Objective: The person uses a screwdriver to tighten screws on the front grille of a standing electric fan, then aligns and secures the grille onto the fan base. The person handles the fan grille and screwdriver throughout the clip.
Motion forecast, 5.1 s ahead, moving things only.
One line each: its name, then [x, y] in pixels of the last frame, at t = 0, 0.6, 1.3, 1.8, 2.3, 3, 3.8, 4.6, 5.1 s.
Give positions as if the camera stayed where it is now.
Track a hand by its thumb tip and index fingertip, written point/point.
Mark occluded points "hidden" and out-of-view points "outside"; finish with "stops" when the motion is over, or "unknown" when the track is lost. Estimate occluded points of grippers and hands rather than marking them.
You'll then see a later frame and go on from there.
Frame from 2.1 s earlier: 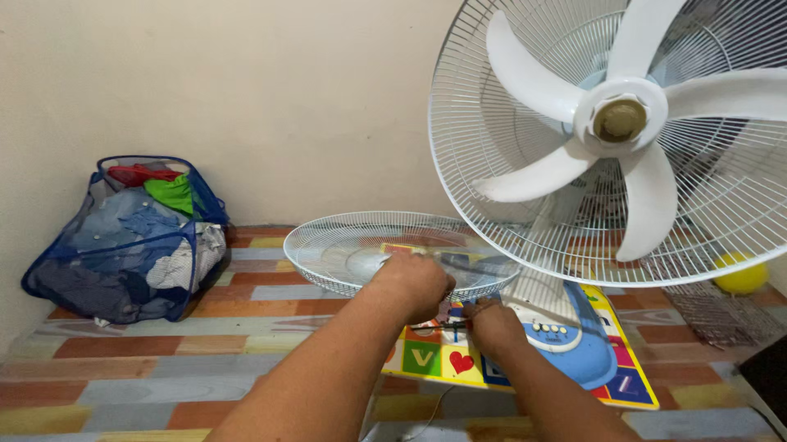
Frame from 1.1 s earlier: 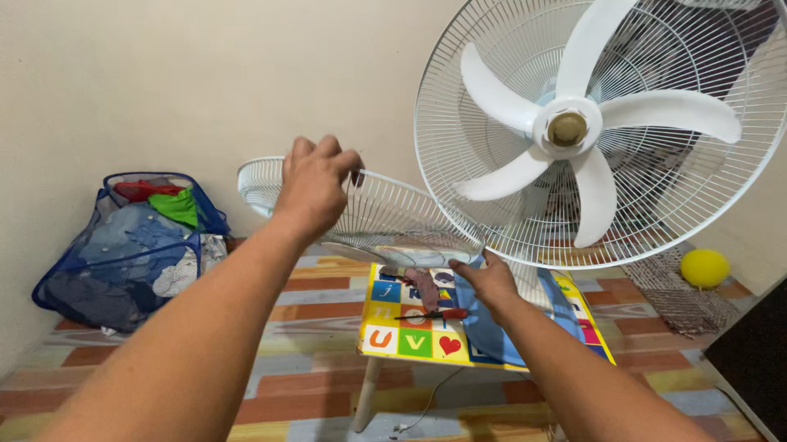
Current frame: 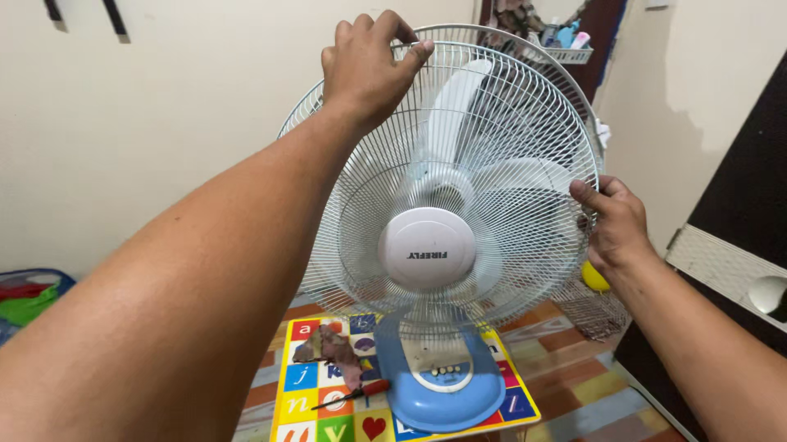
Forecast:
white wire front fan grille with Firefly badge: [430, 221] [438, 214] [439, 212] [443, 200] stops
left hand: [429, 48]/[407, 43] [335, 101]/[330, 106] [315, 133]/[304, 136] [309, 157]/[299, 169] [308, 156]/[296, 169] [308, 152]/[296, 164] [320, 140]/[302, 155] [313, 146]/[297, 135] [312, 156]/[305, 146]
right hand: [574, 184]/[578, 180] [580, 167]/[574, 177] [585, 158]/[580, 167] [592, 154]/[590, 166] [588, 162]/[598, 168] [574, 166]/[596, 172] [579, 164]/[606, 166] [572, 180]/[611, 164] [568, 176]/[618, 155]

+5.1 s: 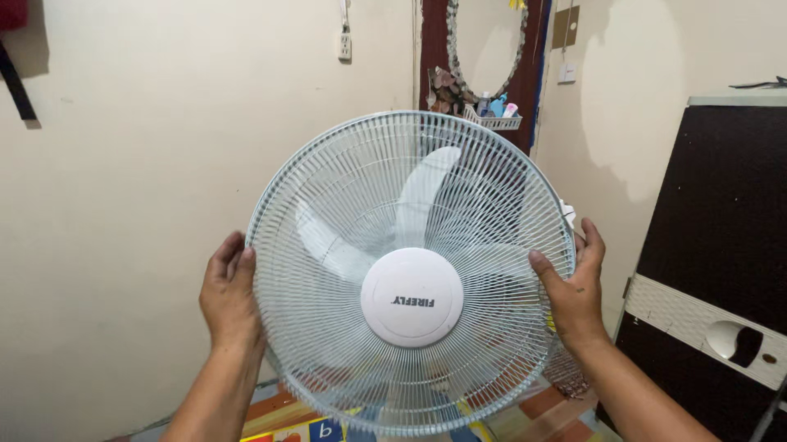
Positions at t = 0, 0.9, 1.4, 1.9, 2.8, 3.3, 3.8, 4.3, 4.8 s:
white wire front fan grille with Firefly badge: [412, 285] [410, 280] [412, 287] [414, 288] [417, 284] [414, 289] [428, 271] [423, 275] [421, 270]
left hand: [248, 252]/[240, 238] [237, 246]/[250, 252] [239, 249]/[233, 240] [241, 250]/[240, 240] [244, 245]/[251, 251] [247, 250]/[248, 255] [251, 213]/[244, 221] [269, 240]/[253, 242] [267, 233]/[254, 234]
right hand: [533, 253]/[574, 224] [540, 251]/[569, 241] [544, 259]/[569, 247] [548, 264]/[566, 240] [567, 267]/[559, 256] [578, 267]/[564, 258] [582, 242]/[564, 235] [563, 232]/[562, 221] [573, 227]/[577, 215]

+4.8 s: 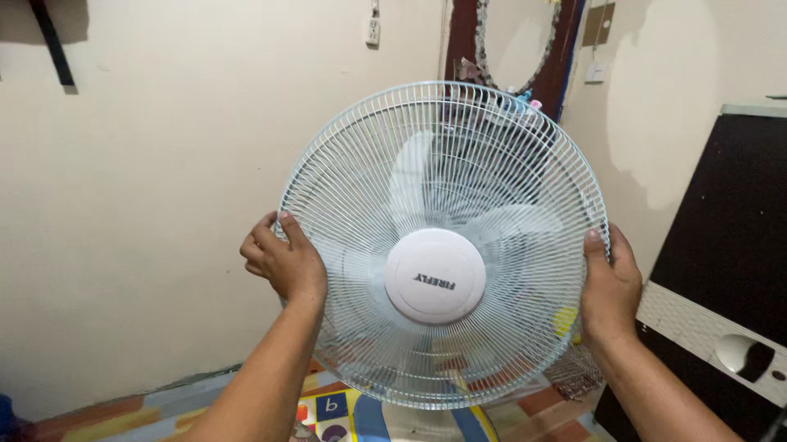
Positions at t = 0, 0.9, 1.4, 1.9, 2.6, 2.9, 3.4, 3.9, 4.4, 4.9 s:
white wire front fan grille with Firefly badge: [437, 263] [428, 276] [429, 279] [430, 275] [433, 289] [438, 289] [432, 289] [435, 281] [433, 288] [439, 296]
left hand: [286, 216]/[272, 217] [279, 233]/[269, 233] [277, 240]/[268, 234] [269, 242]/[274, 242] [261, 239]/[276, 235] [254, 242]/[268, 237] [260, 229]/[266, 232] [314, 144]/[314, 151] [309, 150]/[316, 155] [352, 124]/[343, 140]
right hand: [593, 229]/[596, 219] [580, 243]/[592, 234] [574, 257]/[597, 241] [604, 239]/[595, 240] [604, 242]/[594, 234] [602, 241]/[589, 238] [598, 232]/[592, 237] [565, 195]/[580, 189] [567, 180]/[557, 181] [558, 164]/[547, 171]

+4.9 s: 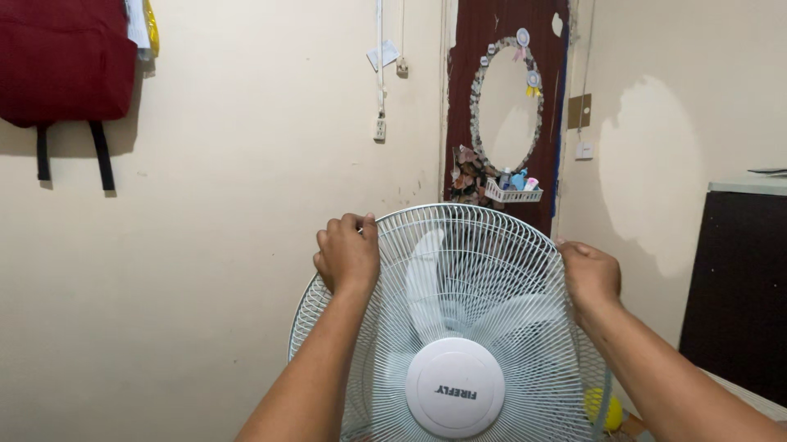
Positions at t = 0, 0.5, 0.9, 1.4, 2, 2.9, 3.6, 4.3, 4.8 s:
left hand: [369, 215]/[361, 227] [362, 220]/[358, 227] [366, 226]/[362, 224] [362, 230]/[360, 226] [487, 232]/[474, 211] [324, 241]/[321, 252] [291, 277]/[304, 301] [288, 292]/[305, 309] [282, 302]/[304, 323]
right hand: [556, 240]/[548, 245] [495, 211]/[496, 209] [472, 212]/[483, 207] [488, 232]/[504, 214] [498, 244]/[517, 228] [514, 232]/[521, 228] [502, 235]/[522, 236] [517, 235]/[533, 225] [521, 237]/[537, 224]

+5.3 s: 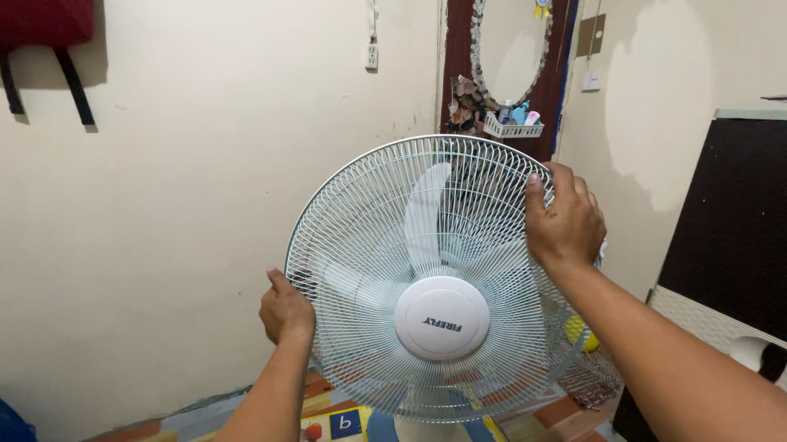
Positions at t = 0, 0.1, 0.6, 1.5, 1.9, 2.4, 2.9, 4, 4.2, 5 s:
white wire front fan grille with Firefly badge: [441, 302] [443, 303] [443, 307] [440, 302] [439, 310] [434, 313] [437, 319] [441, 308] [444, 312] [431, 305]
left hand: [271, 268]/[295, 288] [270, 269]/[296, 289] [268, 309]/[298, 330] [281, 340]/[307, 326] [290, 355]/[318, 346] [278, 348]/[310, 338] [274, 347]/[299, 341] [365, 276]/[317, 257] [398, 290]/[347, 261] [459, 347]/[392, 281]
right hand: [533, 177]/[549, 170] [548, 180]/[559, 189] [554, 188]/[561, 209] [569, 199]/[576, 213] [586, 232]/[581, 245] [600, 244]/[572, 268] [596, 237]/[576, 256] [555, 216]/[581, 205] [568, 233]/[596, 226] [489, 208]/[537, 162]

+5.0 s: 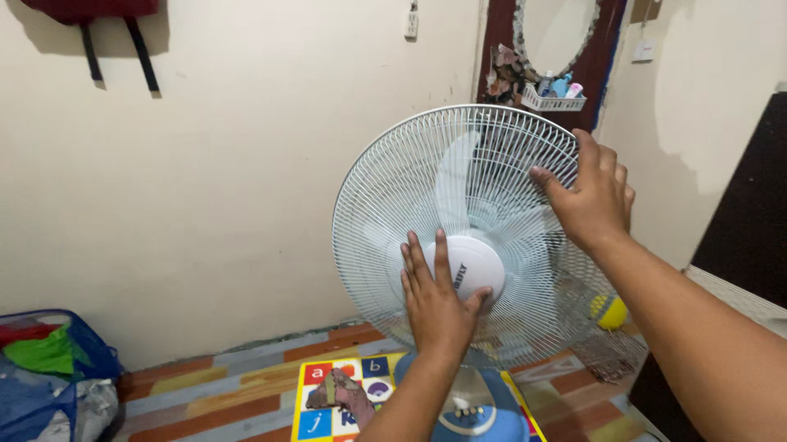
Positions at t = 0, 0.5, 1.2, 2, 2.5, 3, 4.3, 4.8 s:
left hand: [490, 293]/[436, 232] [487, 265]/[423, 236] [489, 271]/[412, 247] [490, 285]/[415, 249] [482, 283]/[405, 281] [477, 291]/[408, 274] [446, 275]/[407, 257] [454, 285]/[408, 268]
right hand: [529, 173]/[581, 133] [564, 207]/[622, 178] [534, 217]/[598, 143] [569, 267]/[637, 244] [573, 270]/[633, 255] [578, 280]/[631, 270] [528, 356]/[565, 315] [396, 398]/[413, 381]

